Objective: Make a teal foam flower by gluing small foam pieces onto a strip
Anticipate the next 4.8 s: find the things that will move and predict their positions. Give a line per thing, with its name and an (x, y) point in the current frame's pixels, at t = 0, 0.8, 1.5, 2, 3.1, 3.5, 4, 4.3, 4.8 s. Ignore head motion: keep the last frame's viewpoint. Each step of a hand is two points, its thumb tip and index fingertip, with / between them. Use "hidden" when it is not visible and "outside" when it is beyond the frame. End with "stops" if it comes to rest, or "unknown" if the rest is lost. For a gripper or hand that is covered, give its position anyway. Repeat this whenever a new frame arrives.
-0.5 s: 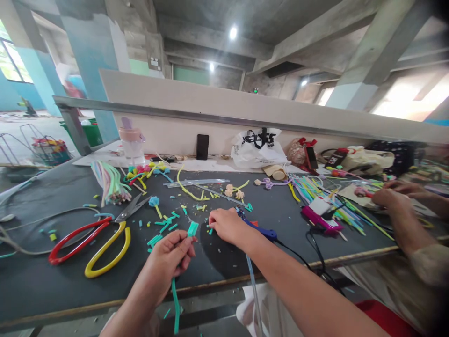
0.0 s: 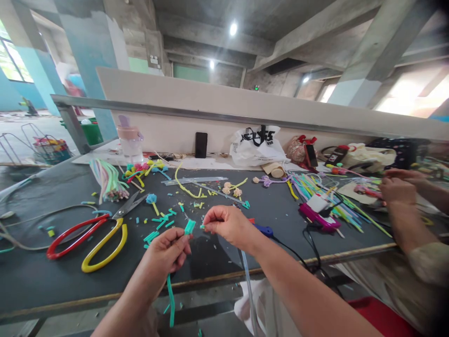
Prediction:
teal foam strip with flower head: (169, 281) (172, 292) stops
left hand: (193, 236)/(189, 247) (195, 241)/(192, 254) (196, 240)/(191, 256) (196, 239)/(192, 252) (196, 241)/(192, 256) (196, 241)/(192, 256) (196, 243)/(194, 257) (195, 242)/(193, 259) (196, 242)/(193, 260)
right hand: (206, 227)/(204, 226) (207, 232)/(200, 238) (207, 235)/(199, 243) (202, 238)/(196, 225) (200, 238)/(196, 232) stops

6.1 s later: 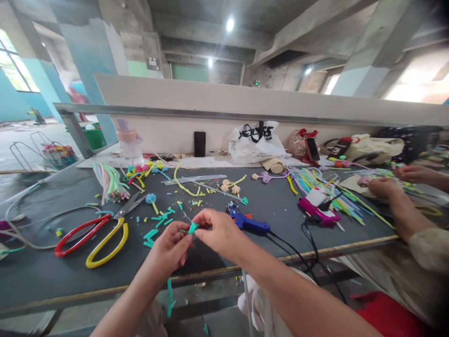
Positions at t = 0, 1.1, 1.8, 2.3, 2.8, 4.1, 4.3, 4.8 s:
blue hot glue gun: (243, 221) (243, 221) (243, 221) (243, 221) (243, 221) (234, 216) (223, 239) (213, 248)
teal foam strip with flower head: (169, 283) (173, 273) (172, 279) (174, 272) (170, 276) (175, 268) (175, 266) (174, 264)
left hand: (194, 234)/(191, 234) (195, 233)/(193, 231) (196, 236)/(194, 236) (196, 234)/(195, 228) (191, 231)/(192, 229) (185, 229)/(186, 223) stops
right hand: (198, 232)/(193, 226) (197, 231)/(194, 226) (198, 233)/(194, 228) (202, 225)/(199, 220) (220, 208)/(215, 203) (239, 223)/(234, 216) (225, 241)/(221, 238) (213, 252)/(220, 248)

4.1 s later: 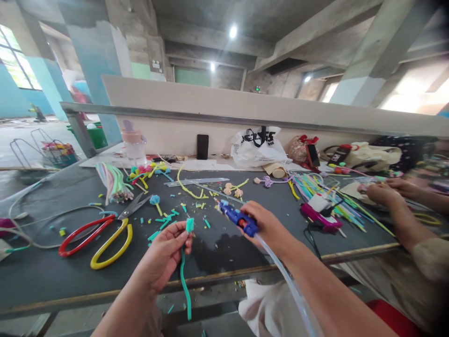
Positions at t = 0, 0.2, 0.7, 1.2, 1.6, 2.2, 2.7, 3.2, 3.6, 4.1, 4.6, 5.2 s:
blue hot glue gun: (240, 220) (228, 242) (217, 251) (217, 253) (218, 252) (222, 251) (243, 215) stops
small teal foam piece: (207, 223) (207, 223) (207, 223) (207, 223) (207, 223) (207, 223) (207, 223) (207, 224) (205, 222) (202, 226) (196, 224) (193, 223)
right hand: (244, 227)/(240, 220) (232, 245)/(228, 242) (220, 256)/(226, 252) (222, 256)/(228, 254) (221, 257)/(228, 253) (225, 255)/(231, 251) (260, 222)/(250, 213) (210, 218)/(211, 219) (210, 220)/(207, 218) (201, 224)/(205, 221) (195, 227)/(197, 227) (194, 227)/(197, 226)

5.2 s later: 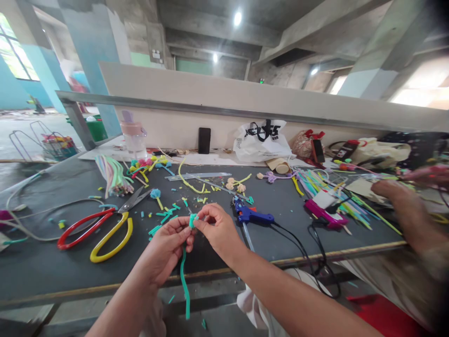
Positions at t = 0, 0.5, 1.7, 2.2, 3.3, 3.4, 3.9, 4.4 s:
right hand: (196, 222)/(199, 221) (195, 223)/(198, 220) (196, 222)/(195, 219) (195, 222)/(199, 219) (197, 228)/(198, 214) (197, 228)/(198, 217) (198, 229)/(199, 220) (199, 232)/(199, 221)

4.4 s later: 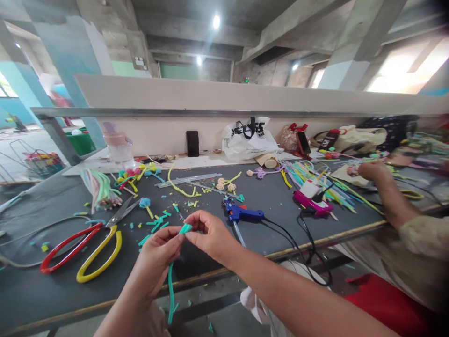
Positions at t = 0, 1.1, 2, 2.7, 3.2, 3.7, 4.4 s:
blue hot glue gun: (236, 213) (236, 213) (236, 213) (240, 199) (210, 236) (207, 242) (204, 242)
teal foam strip with flower head: (170, 275) (175, 277) (167, 273) (162, 272) stops
left hand: (187, 235)/(186, 232) (193, 236)/(192, 232) (175, 228)/(175, 228) (170, 228)/(171, 228) stops
right hand: (187, 236)/(186, 225) (192, 235)/(191, 227) (255, 211)/(244, 201) (253, 210)/(246, 195) (207, 248)/(205, 247) (207, 252)/(209, 255) (204, 251)/(208, 256)

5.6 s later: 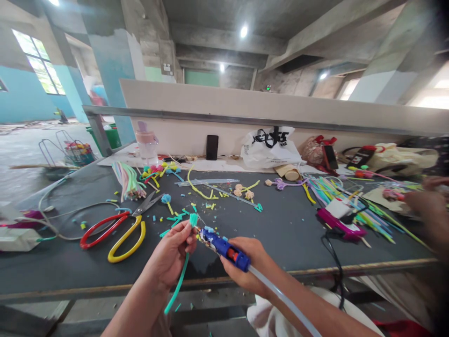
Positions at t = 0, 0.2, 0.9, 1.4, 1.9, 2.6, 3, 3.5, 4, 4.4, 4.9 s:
blue hot glue gun: (225, 248) (226, 247) (228, 247) (225, 245) (232, 242) (262, 221) (263, 221) stops
teal foam strip with flower head: (184, 268) (184, 268) (184, 267) (185, 268) (184, 267) (185, 264) (177, 278) (180, 276) (185, 276) stops
small teal foam piece: hidden hidden hidden hidden hidden (185, 211) (185, 211) (185, 211) (223, 225) (210, 233) (206, 232)
left hand: (194, 225)/(193, 228) (194, 225)/(194, 229) (195, 225)/(193, 229) (196, 226)/(193, 231) (195, 225)/(195, 229) (196, 226)/(196, 228) (200, 234)/(202, 240) (201, 234)/(202, 238) (204, 234)/(204, 236) stops
right hand: (225, 259)/(229, 264) (225, 257)/(228, 263) (225, 256)/(229, 262) (222, 255)/(228, 262) (227, 250)/(231, 256) (272, 230)/(266, 214) (202, 207)/(198, 208) (192, 209)/(188, 208) (221, 218)/(218, 217) (214, 229)/(212, 230) (209, 228)/(209, 232)

